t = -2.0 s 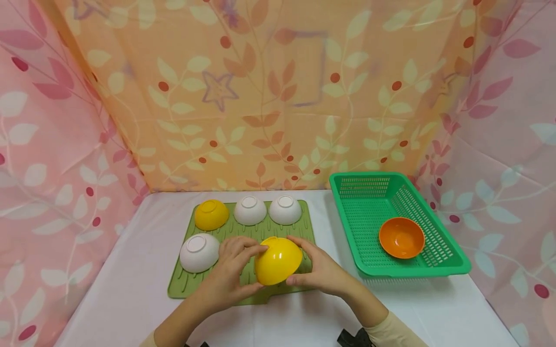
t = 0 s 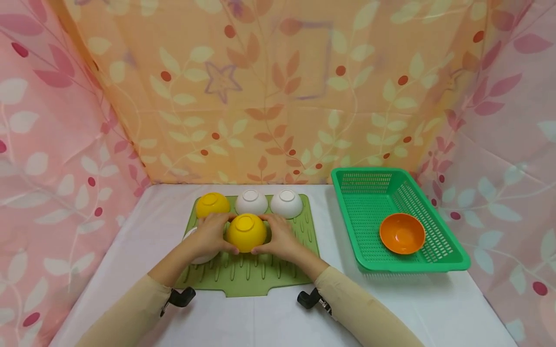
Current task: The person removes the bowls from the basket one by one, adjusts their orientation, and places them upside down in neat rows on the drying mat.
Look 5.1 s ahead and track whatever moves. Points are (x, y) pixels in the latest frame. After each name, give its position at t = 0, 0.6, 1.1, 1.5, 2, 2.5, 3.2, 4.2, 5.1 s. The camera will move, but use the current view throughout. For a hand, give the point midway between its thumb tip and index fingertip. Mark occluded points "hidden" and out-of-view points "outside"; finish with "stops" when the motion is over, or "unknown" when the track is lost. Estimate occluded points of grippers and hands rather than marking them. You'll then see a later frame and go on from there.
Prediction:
orange plastic bowl: (402, 234) (402, 234) (402, 234) (402, 234) (402, 234) (402, 234) (402, 234) (399, 234) (400, 218)
right hand: (253, 234) (250, 238) (250, 239) (252, 239) (266, 241) (316, 230) (369, 215) (398, 235) (398, 221)

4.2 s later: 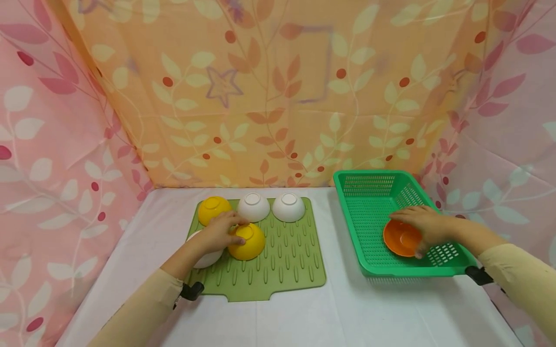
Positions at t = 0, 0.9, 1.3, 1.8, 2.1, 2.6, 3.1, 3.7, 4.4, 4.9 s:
orange plastic bowl: (403, 237) (403, 220) (385, 209) (342, 225) (323, 240) (304, 257) (299, 260) (297, 259) (294, 261) (284, 256)
left hand: (246, 234) (246, 234) (246, 234) (245, 234) (246, 234) (244, 233) (244, 233) (262, 249) (278, 266) (271, 260)
right hand: (402, 238) (402, 223) (382, 212) (339, 228) (318, 243) (299, 260) (295, 263) (293, 262) (290, 264) (291, 255)

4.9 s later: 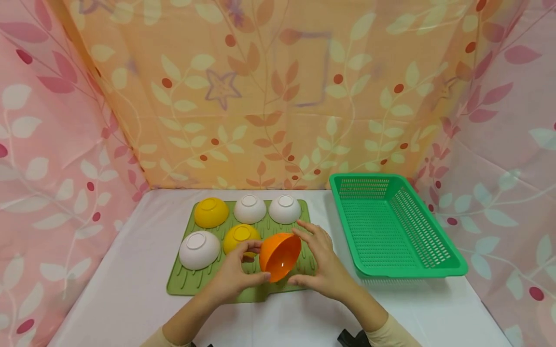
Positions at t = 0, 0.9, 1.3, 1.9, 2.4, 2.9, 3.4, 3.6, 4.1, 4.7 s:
orange plastic bowl: (281, 256) (284, 262) (285, 257) (282, 257) (285, 244) (287, 236) stops
left hand: (267, 261) (269, 271) (268, 262) (268, 261) (274, 247) (277, 237) (277, 243) (277, 244) (277, 242) (276, 238)
right hand: (288, 256) (288, 261) (289, 258) (287, 257) (293, 246) (295, 237) stops

